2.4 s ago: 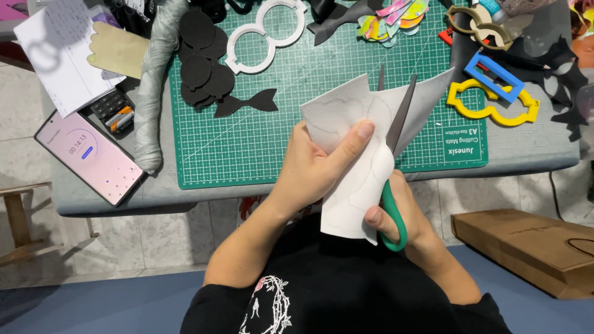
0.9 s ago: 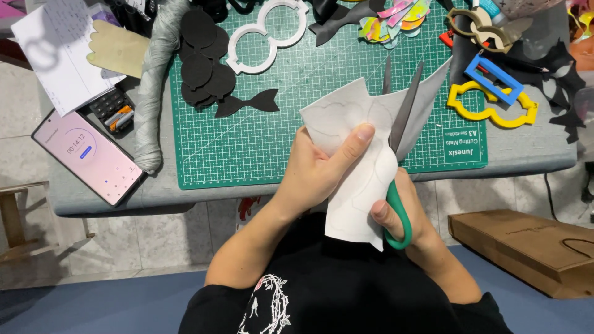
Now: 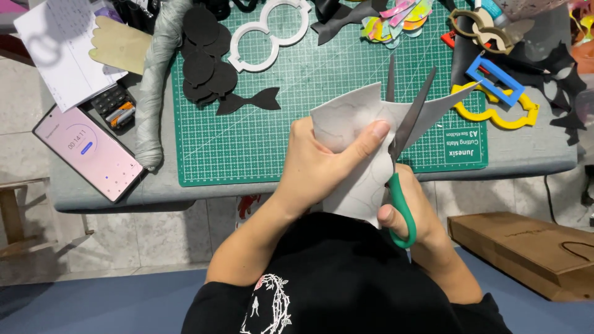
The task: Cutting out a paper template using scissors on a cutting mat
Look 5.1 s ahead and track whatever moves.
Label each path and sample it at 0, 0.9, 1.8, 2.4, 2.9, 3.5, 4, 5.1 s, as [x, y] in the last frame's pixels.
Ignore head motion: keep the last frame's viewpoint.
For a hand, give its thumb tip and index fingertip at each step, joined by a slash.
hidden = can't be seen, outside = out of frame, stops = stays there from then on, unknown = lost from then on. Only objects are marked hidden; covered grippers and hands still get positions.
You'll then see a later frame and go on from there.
green-handled scissors: [393, 161] [395, 169] [399, 171] [401, 170] [402, 173] [396, 169] [375, 155] [391, 153]
white sheet with traced template outlines: [357, 148] [354, 158] [352, 159] [353, 164] [353, 167] [359, 165] [338, 155] [312, 151]
left hand: [391, 122]/[355, 154] [385, 131]/[348, 159] [382, 144]/[343, 159] [381, 142]/[361, 160] [381, 146]/[356, 159] [387, 140]/[346, 162] [363, 128]/[332, 151] [358, 134]/[296, 127]
right hand: [375, 211]/[370, 195] [376, 221]/[380, 210] [387, 217]/[392, 208] [398, 221]/[392, 205] [400, 224]/[399, 208] [388, 217]/[378, 215] [357, 194]/[357, 206] [389, 207]/[401, 185]

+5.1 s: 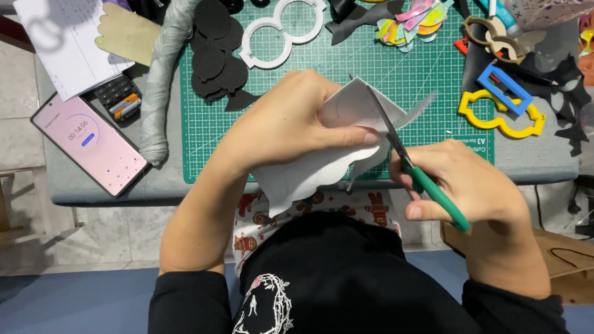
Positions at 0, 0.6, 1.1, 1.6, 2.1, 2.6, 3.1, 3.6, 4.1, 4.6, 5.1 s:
green-handled scissors: [405, 158] [404, 159] [408, 159] [400, 143] [391, 152] [393, 156] [392, 158] stops
white sheet with traced template outlines: [329, 153] [330, 155] [332, 151] [355, 71] [393, 53] [393, 63] [397, 66] [401, 65] [393, 70] [396, 70] [398, 73]
left hand: [377, 138]/[314, 129] [375, 142]/[320, 135] [375, 145]/[329, 138] [394, 134]/[379, 124] [371, 100]/[373, 106] [377, 109]/[367, 120] [379, 112]/[367, 126] [382, 116]/[372, 129] [378, 126]/[368, 137] [383, 123]/[372, 135] [385, 126]/[371, 141]
right hand: [403, 213]/[412, 190] [404, 213]/[415, 193] [408, 211]/[418, 195] [369, 178]/[376, 176] [364, 202]/[371, 181] [381, 204]/[380, 190] [376, 203]/[383, 192] [373, 202]/[380, 194] [374, 205]/[369, 194] [371, 202]/[374, 197] [380, 204]/[375, 193]

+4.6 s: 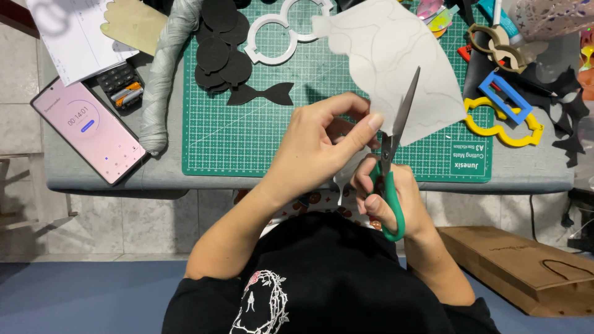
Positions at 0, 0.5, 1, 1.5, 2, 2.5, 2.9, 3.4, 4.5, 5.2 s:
green-handled scissors: [387, 160] [389, 160] [393, 162] [391, 162] [394, 166] [389, 168] [390, 169] [378, 183] [382, 182] [383, 186]
white sheet with traced template outlines: [397, 67] [399, 70] [398, 69] [400, 71] [403, 77] [406, 86] [403, 102] [377, 91] [400, 120] [403, 122]
left hand: [381, 119]/[371, 131] [383, 122]/[369, 137] [384, 122]/[374, 136] [385, 124]/[376, 142] [380, 127]/[368, 146] [379, 129]/[371, 144] [377, 129]/[367, 146] [354, 99]/[352, 110] [368, 145]/[361, 161] [367, 151]/[358, 165]
right hand: [366, 198]/[369, 195] [375, 200]/[371, 191] [376, 200]/[377, 196] [383, 202]/[375, 193] [380, 205]/[381, 201] [380, 211]/[375, 199] [383, 210]/[379, 201] [384, 224]/[365, 217] [374, 217]/[373, 213] [377, 225]/[384, 218]

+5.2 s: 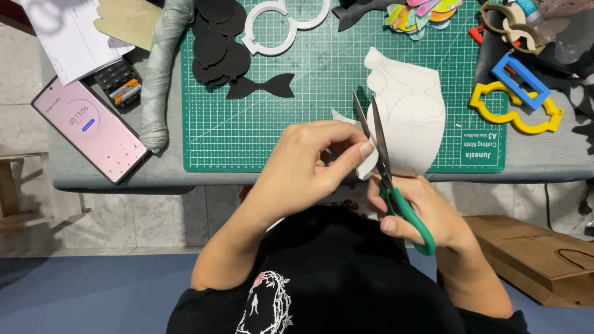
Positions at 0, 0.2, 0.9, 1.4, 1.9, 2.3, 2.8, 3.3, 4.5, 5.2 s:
green-handled scissors: [387, 181] [387, 181] [388, 180] [377, 180] [367, 180] [366, 181] [368, 185] [367, 183] [366, 181] [368, 177]
white sheet with traced template outlines: [407, 113] [405, 115] [401, 113] [380, 118] [376, 115] [370, 120] [388, 102] [383, 93] [385, 91] [360, 92]
left hand: [368, 145]/[360, 160] [368, 147]/[359, 161] [368, 147]/[363, 161] [359, 143]/[359, 146] [357, 148]/[353, 150] [353, 133]/[351, 134] [354, 137]/[354, 135] [353, 136]/[349, 141] stops
right hand: [381, 222]/[388, 213] [380, 223]/[389, 214] [375, 221]/[389, 215] [357, 222]/[367, 215] [346, 219]/[351, 212] [347, 220]/[356, 213] [351, 227]/[355, 217] [346, 221]/[354, 208] [349, 218]/[344, 209] [359, 219]/[341, 204]

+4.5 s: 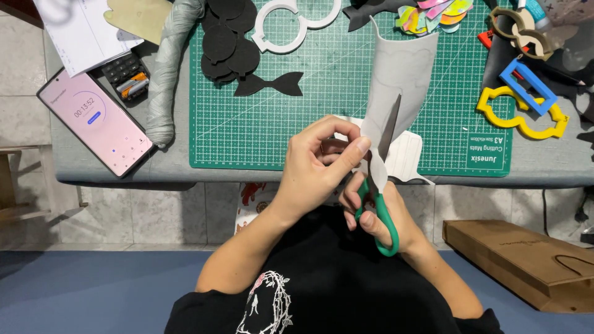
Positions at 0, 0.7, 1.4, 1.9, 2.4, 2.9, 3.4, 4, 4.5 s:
green-handled scissors: [374, 182] [376, 178] [376, 178] [379, 173] [382, 174] [385, 178] [389, 177] [389, 177] [392, 182]
white sheet with traced template outlines: [397, 93] [371, 93] [378, 93] [378, 89] [386, 91] [396, 97] [399, 103] [407, 108] [410, 111]
left hand: [363, 139]/[360, 142] [363, 141]/[363, 142] [361, 136]/[363, 138] [369, 134]/[372, 142] [366, 137]/[367, 141] [374, 139]/[370, 148] [374, 144]/[370, 150] [374, 144]/[377, 151] [372, 147]/[376, 154]
right hand: [357, 219]/[350, 210] [368, 220]/[348, 204] [364, 215]/[354, 207] [372, 216]/[354, 198] [370, 216]/[361, 206] [374, 226]/[362, 205] [373, 228]/[376, 219] [376, 227]/[370, 209] [375, 230]/[380, 220]

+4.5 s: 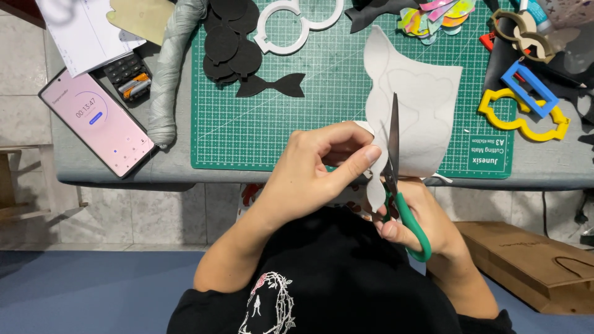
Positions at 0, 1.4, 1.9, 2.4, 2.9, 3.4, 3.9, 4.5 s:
white sheet with traced template outlines: [411, 113] [424, 122] [428, 124] [398, 114] [390, 118] [390, 115] [393, 118] [387, 118]
left hand: [373, 150]/[377, 156] [375, 158]/[369, 169] [375, 159]/[371, 170] [376, 153]/[371, 157] [377, 155]/[369, 163] [378, 150]/[369, 148] stops
right hand: [376, 232]/[381, 221] [391, 233]/[399, 218] [386, 233]/[400, 219] [379, 228]/[392, 217] [368, 226]/[369, 215] [366, 226]/[368, 216] [366, 222]/[368, 213] [367, 222]/[365, 211]

